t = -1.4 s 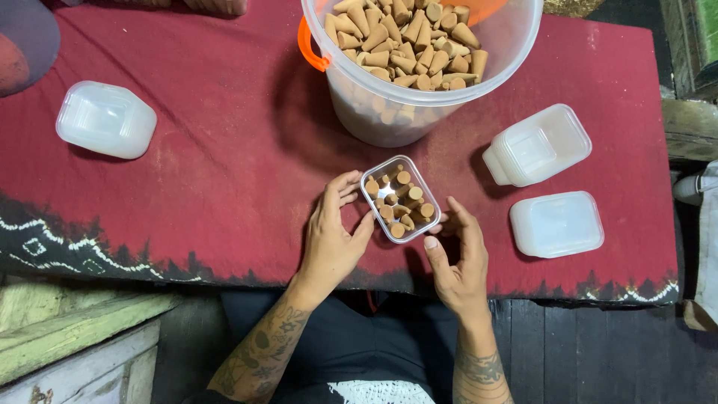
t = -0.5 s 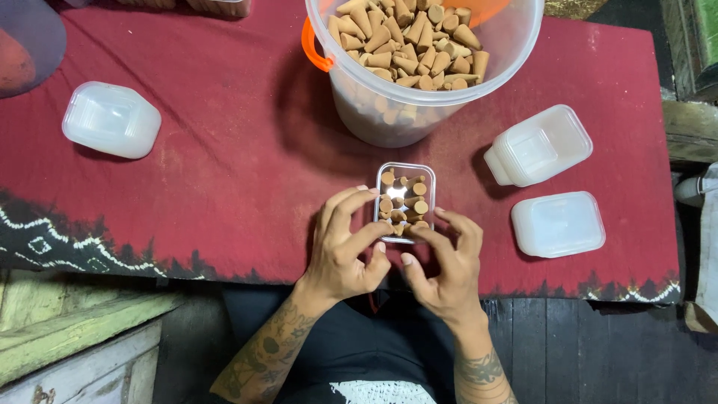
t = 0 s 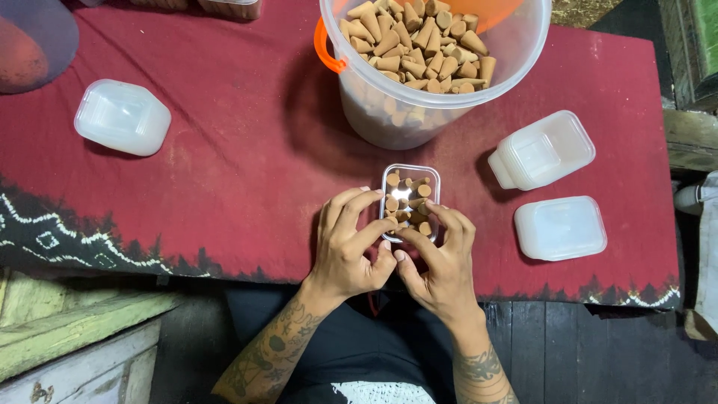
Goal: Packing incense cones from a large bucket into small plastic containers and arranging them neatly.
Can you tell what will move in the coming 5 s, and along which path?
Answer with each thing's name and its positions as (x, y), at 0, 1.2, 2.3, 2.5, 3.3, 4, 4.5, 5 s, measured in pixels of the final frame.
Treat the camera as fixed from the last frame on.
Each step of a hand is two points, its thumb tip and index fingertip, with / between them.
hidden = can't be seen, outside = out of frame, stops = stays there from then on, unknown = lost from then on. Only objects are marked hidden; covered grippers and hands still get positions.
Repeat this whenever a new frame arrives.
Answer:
small clear plastic container of incense cones: (409, 203) (410, 205) (410, 205) (410, 205) (409, 207) (409, 218) stops
large translucent bucket with orange handle: (424, 61) (424, 61) (424, 61) (424, 61) (424, 61) (424, 61) (433, 37) (430, 74)
left hand: (385, 245)/(393, 230) (400, 247)/(394, 227) (397, 240)/(390, 225) (396, 241)/(391, 226) (394, 240)/(386, 220) (393, 228)/(383, 189) (398, 129)/(404, 110) (404, 191)/(413, 187)
right hand: (400, 250)/(400, 231) (402, 251)/(401, 226) (405, 248)/(402, 222) (404, 246)/(400, 222) (409, 247)/(409, 217) (422, 246)/(429, 226) (432, 243)/(433, 233) (475, 166)/(484, 150)

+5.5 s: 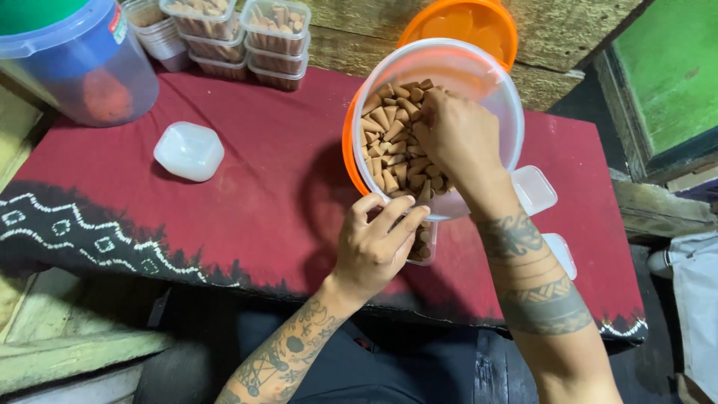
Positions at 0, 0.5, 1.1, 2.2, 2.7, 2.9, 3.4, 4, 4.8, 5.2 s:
small clear plastic container of incense cones: (422, 241) (422, 241) (422, 241) (422, 241) (422, 241) (422, 241) (419, 226) (418, 225) stops
large translucent bucket with orange handle: (435, 132) (432, 130) (430, 110) stops
tan incense cone: hidden hidden (471, 217) (420, 253) (423, 270) (429, 266) (451, 246) (441, 233) (423, 229) (422, 229)
left hand: (414, 213)/(429, 210) (417, 214)/(431, 209) (406, 176)/(418, 152) (411, 258)/(407, 254) (412, 272)/(410, 262) (410, 264)/(406, 232) (420, 265)/(416, 230) (418, 263)/(415, 229) (416, 257)/(410, 229) (414, 256)/(408, 228)
right hand: (425, 125)/(434, 118) (416, 115)/(423, 103) (455, 233)/(464, 223) (427, 260)/(432, 246) (429, 277)/(430, 265) (438, 271)/(442, 260) (448, 251)/(455, 242) (446, 238)/(456, 226) (425, 239)/(430, 229) (416, 237)/(426, 238)

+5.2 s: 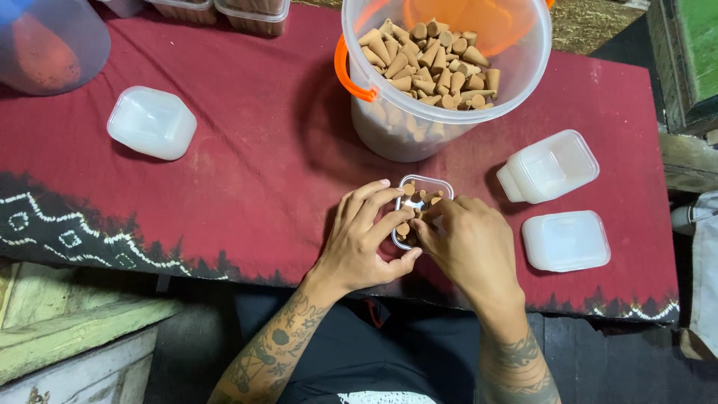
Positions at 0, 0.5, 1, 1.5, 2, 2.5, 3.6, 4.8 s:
small clear plastic container of incense cones: (421, 210) (422, 213) (425, 213) (424, 213) (424, 214) (425, 214) (424, 215) (424, 225)
left hand: (419, 249)/(412, 217) (418, 250)/(412, 215) (422, 255)/(418, 215) (419, 255)/(418, 214) (422, 255)/(418, 222) (428, 256)/(423, 220) (429, 256)/(416, 206) (427, 186)/(405, 131)
right hand: (421, 223)/(433, 223) (437, 225)/(438, 212) (433, 238)/(426, 220) (430, 237)/(422, 220) (437, 235)/(434, 213) (443, 236)/(443, 217) (444, 228)/(445, 202) (452, 228)/(455, 201)

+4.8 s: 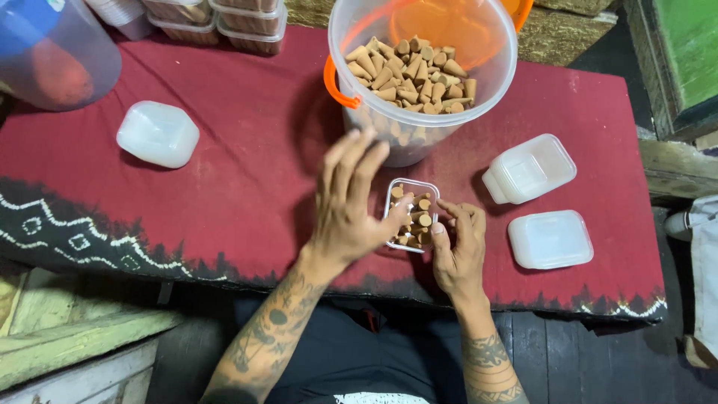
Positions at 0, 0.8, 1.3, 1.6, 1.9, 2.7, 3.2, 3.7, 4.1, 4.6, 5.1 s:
small clear plastic container of incense cones: (411, 215) (411, 215) (411, 215) (411, 215) (411, 215) (411, 215) (411, 215) (411, 215) (411, 222) (393, 227) (395, 230)
large translucent bucket with orange handle: (416, 76) (409, 77) (406, 90) (409, 95) (419, 105) (413, 76) (416, 65) (413, 62) (409, 75) stops
tan incense cone: hidden hidden hidden hidden hidden (487, 171) (445, 194) (439, 195) (432, 202) (424, 227) (413, 226)
left hand: (412, 184)/(389, 132) (383, 175)/(395, 165) (394, 205)/(395, 192) (384, 215)/(394, 193) (390, 224)/(402, 202) (393, 187)/(392, 153) (407, 157)/(400, 111) (420, 197)/(382, 130) (426, 254)/(391, 187) (377, 267)/(377, 196) (375, 266)/(379, 201)
right hand: (439, 226)/(442, 201) (465, 201)/(476, 179) (384, 107)/(385, 94) (379, 144)/(382, 127) (390, 159)/(392, 148) (479, 177)/(499, 167) (453, 198)/(457, 191) (447, 200)/(451, 193) (438, 210)/(444, 205) (427, 231)/(438, 218) (412, 234)/(421, 218)

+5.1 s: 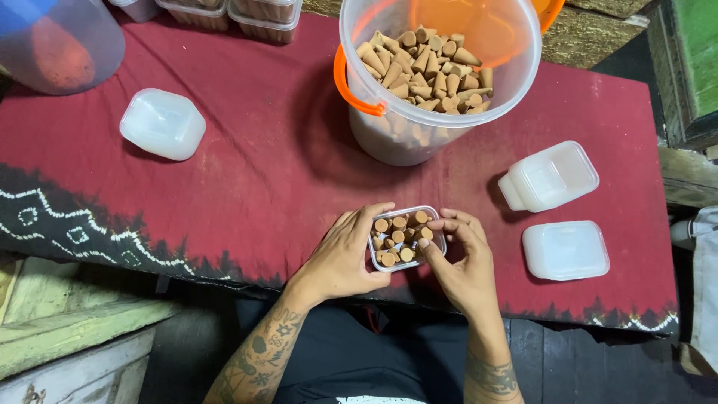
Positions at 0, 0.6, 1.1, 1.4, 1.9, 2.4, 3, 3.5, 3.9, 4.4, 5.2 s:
left hand: (383, 275)/(390, 207) (381, 274)/(392, 208) (384, 274)/(391, 207) (382, 274)/(391, 207) (411, 287)/(409, 233) (427, 295)/(415, 243) (422, 298)/(411, 251) (422, 297)/(413, 250) (424, 295)/(414, 244) (423, 291)/(411, 233) (423, 293)/(415, 237)
right hand: (423, 242)/(433, 225) (420, 240)/(433, 221) (434, 245)/(428, 232) (434, 250)/(428, 232) (435, 250)/(427, 230) (425, 249)/(423, 227) (435, 252)/(424, 232) (436, 250)/(426, 230) (433, 247)/(428, 227) (434, 251)/(425, 231) (423, 250)/(423, 241)

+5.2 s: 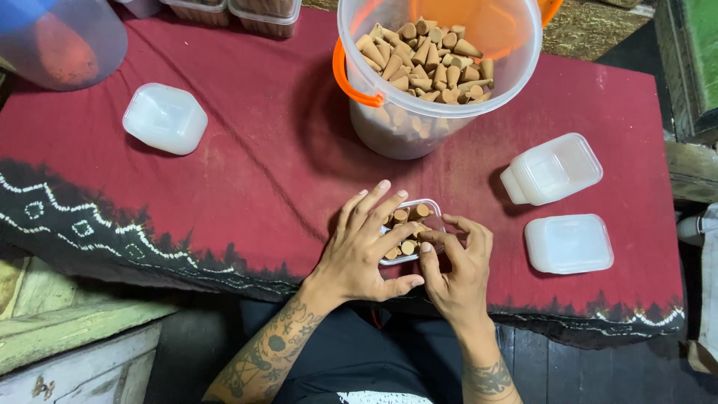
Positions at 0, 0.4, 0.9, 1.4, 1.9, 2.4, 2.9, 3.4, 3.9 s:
left hand: (425, 285)/(416, 229) (426, 282)/(414, 228) (423, 284)/(412, 228) (424, 283)/(412, 228) (427, 286)/(419, 226) (427, 283)/(420, 225) (423, 280)/(411, 221) (422, 276)/(417, 228) (414, 267)/(409, 208)
right hand: (425, 242)/(424, 233) (421, 235)/(428, 229) (424, 236)/(427, 228) (435, 232)/(438, 219) (427, 232)/(433, 220) (434, 244)/(434, 223) (431, 246)/(440, 219) (427, 245)/(425, 228) (439, 241)/(443, 213)

